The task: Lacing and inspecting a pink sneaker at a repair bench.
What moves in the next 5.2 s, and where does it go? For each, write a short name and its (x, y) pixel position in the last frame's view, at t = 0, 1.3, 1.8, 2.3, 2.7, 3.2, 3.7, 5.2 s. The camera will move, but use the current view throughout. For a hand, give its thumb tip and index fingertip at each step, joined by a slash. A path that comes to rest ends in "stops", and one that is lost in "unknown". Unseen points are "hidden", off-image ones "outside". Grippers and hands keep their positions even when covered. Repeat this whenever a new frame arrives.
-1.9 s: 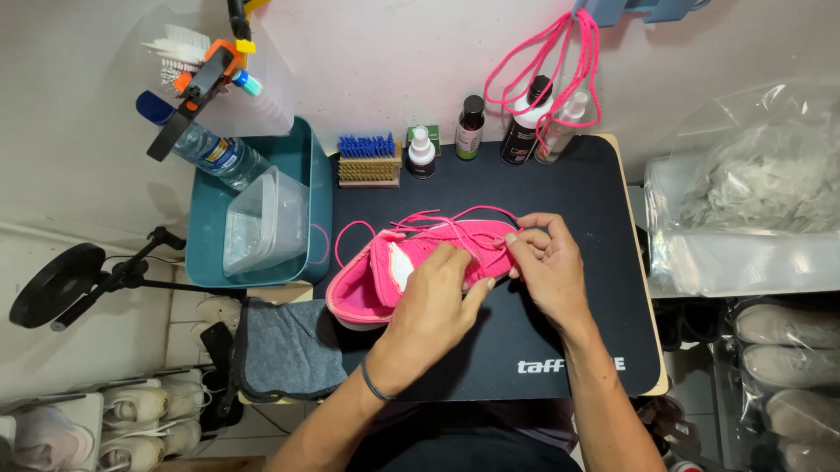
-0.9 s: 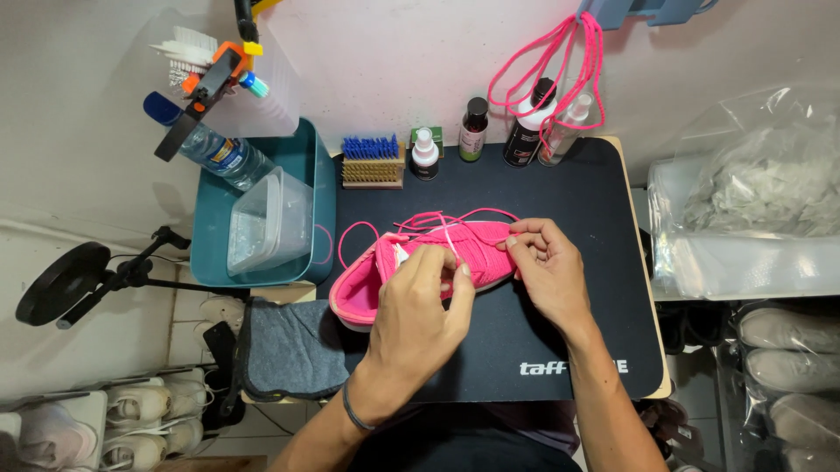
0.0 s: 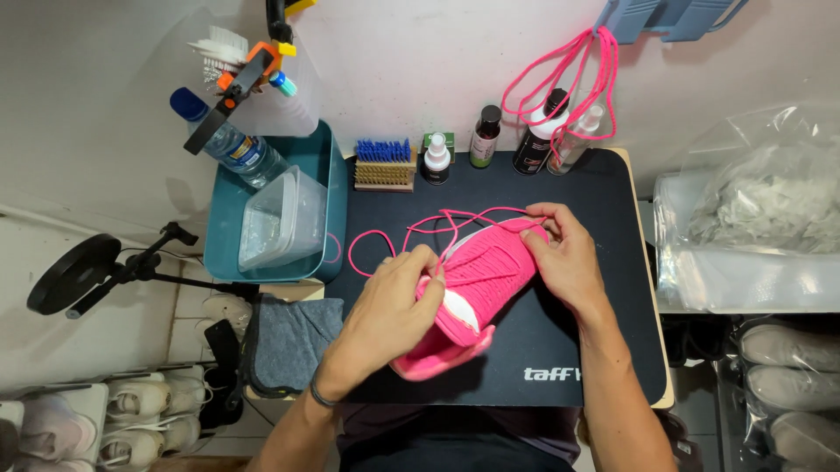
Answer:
pink sneaker: (466, 296) (481, 321) stops
pink shoelace: (446, 236) (484, 178) (476, 197) (491, 196) (505, 226) (476, 234) (500, 214) (484, 215)
left hand: (441, 282)/(436, 284) (461, 166)/(452, 170) (479, 162)/(501, 185) (494, 195)/(499, 229) (506, 241)/(502, 268) (477, 189)/(495, 206) (515, 224)/(508, 246) (462, 172)/(480, 168)
right hand: (527, 234)/(528, 210) (489, 188)/(475, 212) (473, 231)/(475, 253) (520, 187)/(488, 203) (509, 192)/(497, 217) (474, 276)/(497, 294) (500, 201)/(491, 217) (490, 222)/(482, 235)

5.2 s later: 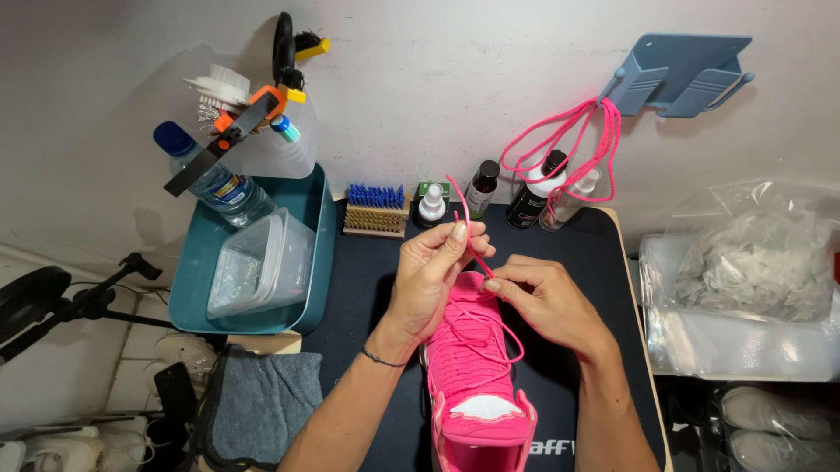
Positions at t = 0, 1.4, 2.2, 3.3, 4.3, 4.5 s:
pink shoelace: (483, 273) (474, 278) (476, 273) (500, 283) (472, 278) (466, 269)
left hand: (463, 227)/(480, 224) (450, 220)/(467, 221) (475, 231)/(491, 238) (503, 283)/(521, 291) (481, 233)/(497, 229) (456, 222)/(473, 218)
right hand: (489, 281)/(480, 293) (521, 267)/(517, 251) (479, 225)/(468, 221) (505, 211)/(496, 221) (459, 252)/(453, 262) (465, 268)/(463, 281)

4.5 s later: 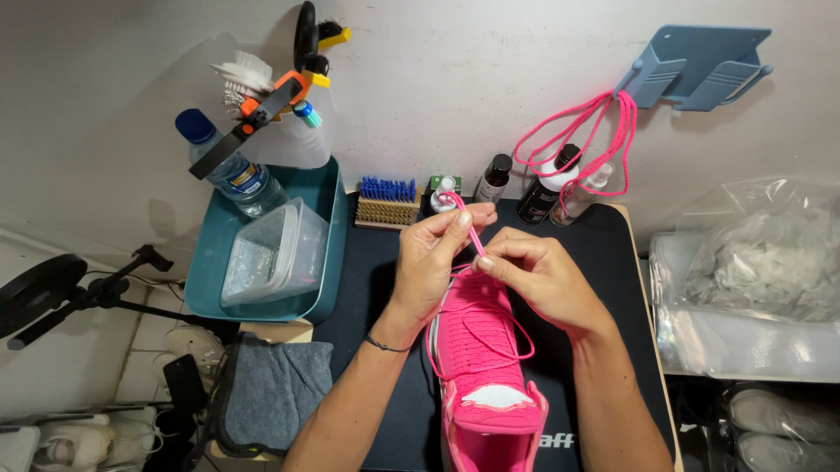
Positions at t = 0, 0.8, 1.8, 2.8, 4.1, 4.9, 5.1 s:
pink shoelace: (479, 260) (513, 263) (513, 255) (507, 259) (511, 240) (510, 250) (509, 253)
left hand: (470, 212)/(486, 210) (497, 224)/(510, 226) (517, 250)/(531, 252) (520, 198)/(539, 203) (511, 166)/(528, 174) (505, 221)/(517, 237) (496, 230)/(509, 247)
right hand: (478, 258)/(476, 271) (528, 227)/(509, 240) (518, 214)/(505, 223) (501, 227)/(496, 226) (503, 246)/(497, 266) (518, 228)/(508, 251) (516, 229)/(507, 250)

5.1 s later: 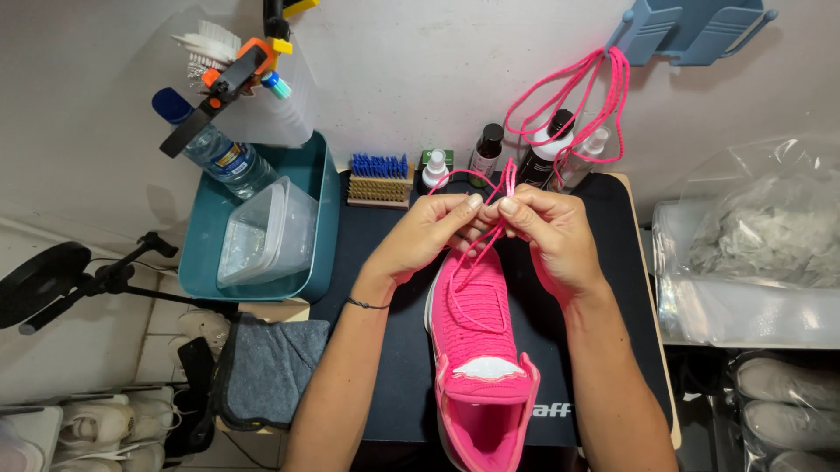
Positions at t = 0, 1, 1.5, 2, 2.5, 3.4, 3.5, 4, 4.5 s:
pink shoelace: (497, 223) (488, 233) (479, 236) (476, 234) (485, 237) stops
left hand: (484, 199)/(499, 218) (444, 297)/(458, 295) (444, 296)/(455, 298) (442, 302)/(451, 303) (464, 281)/(479, 273) (463, 258)/(459, 256) (469, 265)/(466, 260) (481, 267)/(485, 266) (467, 250)/(472, 255)
right hand: (502, 197)/(494, 220) (491, 203)/(482, 215) (478, 230)/(468, 240) (473, 231)/(463, 241) (489, 225)/(475, 235) stops

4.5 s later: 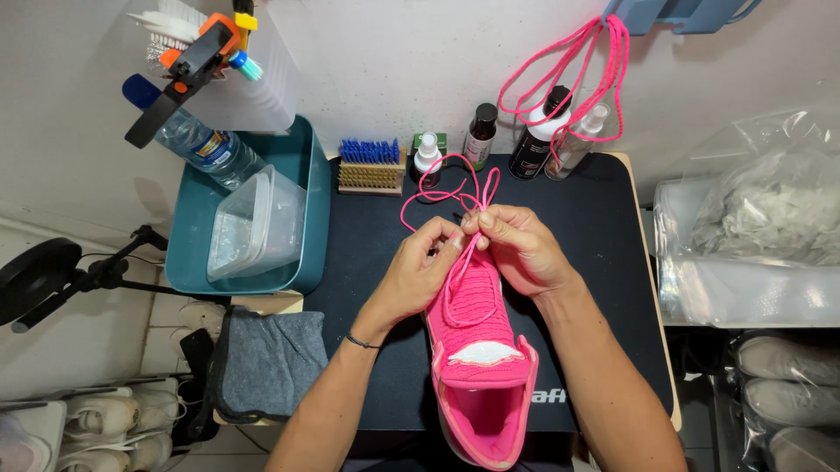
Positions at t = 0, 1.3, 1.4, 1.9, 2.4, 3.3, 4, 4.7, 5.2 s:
pink shoelace: (478, 223) (474, 230) (475, 229) (470, 231) (474, 230) (474, 226) (488, 186) (500, 181) (507, 175)
left hand: (460, 239)/(465, 244) (448, 321)/(445, 324) (442, 319)/(442, 325) (438, 322)/(438, 322) (448, 299)/(448, 290) (450, 300)/(452, 282) (477, 232)/(500, 230) (497, 188)/(517, 195) (518, 184)/(521, 190)
right hand: (481, 213)/(468, 226) (482, 216)/(467, 225) (482, 216)/(467, 227) (476, 219)/(460, 229) (485, 211)/(467, 223) (495, 196)/(482, 207) (506, 125)/(489, 145) (524, 124)/(504, 146) (522, 121)/(503, 147)

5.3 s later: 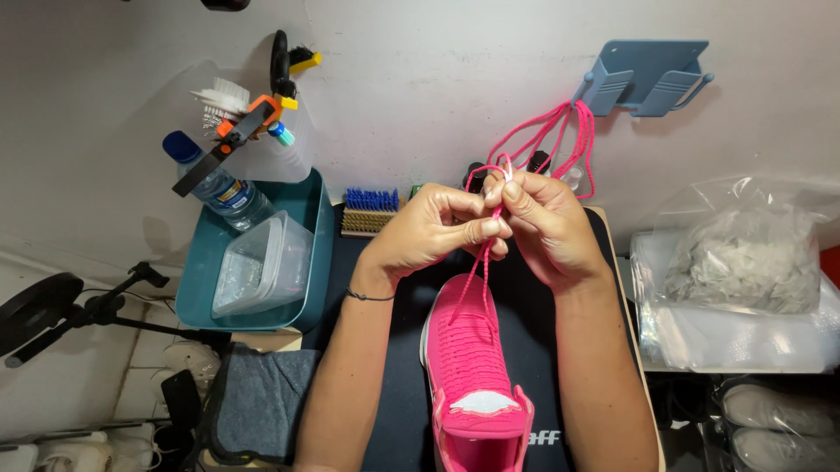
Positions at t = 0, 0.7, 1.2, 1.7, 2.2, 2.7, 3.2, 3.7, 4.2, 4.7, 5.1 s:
pink shoelace: (493, 226) (482, 229) (479, 246) (480, 251) (487, 260) (494, 267) (495, 272) (494, 281) stops
left hand: (505, 230)/(505, 237) (497, 220)/(494, 223) (488, 226)/(486, 236) (492, 234)/(490, 241) (497, 238)/(501, 250) (450, 335)/(460, 315) (448, 331)/(452, 331) (443, 333)/(447, 335) stops
right hand: (507, 180)/(492, 197) (498, 203)/(491, 221) (479, 309)/(476, 311) (473, 315)/(477, 319) (473, 314)/(478, 318) (490, 329)/(485, 319) (473, 297)/(472, 283) (460, 283)/(460, 275) (463, 283)/(463, 273) (477, 326)/(481, 323) (476, 312)/(487, 318)

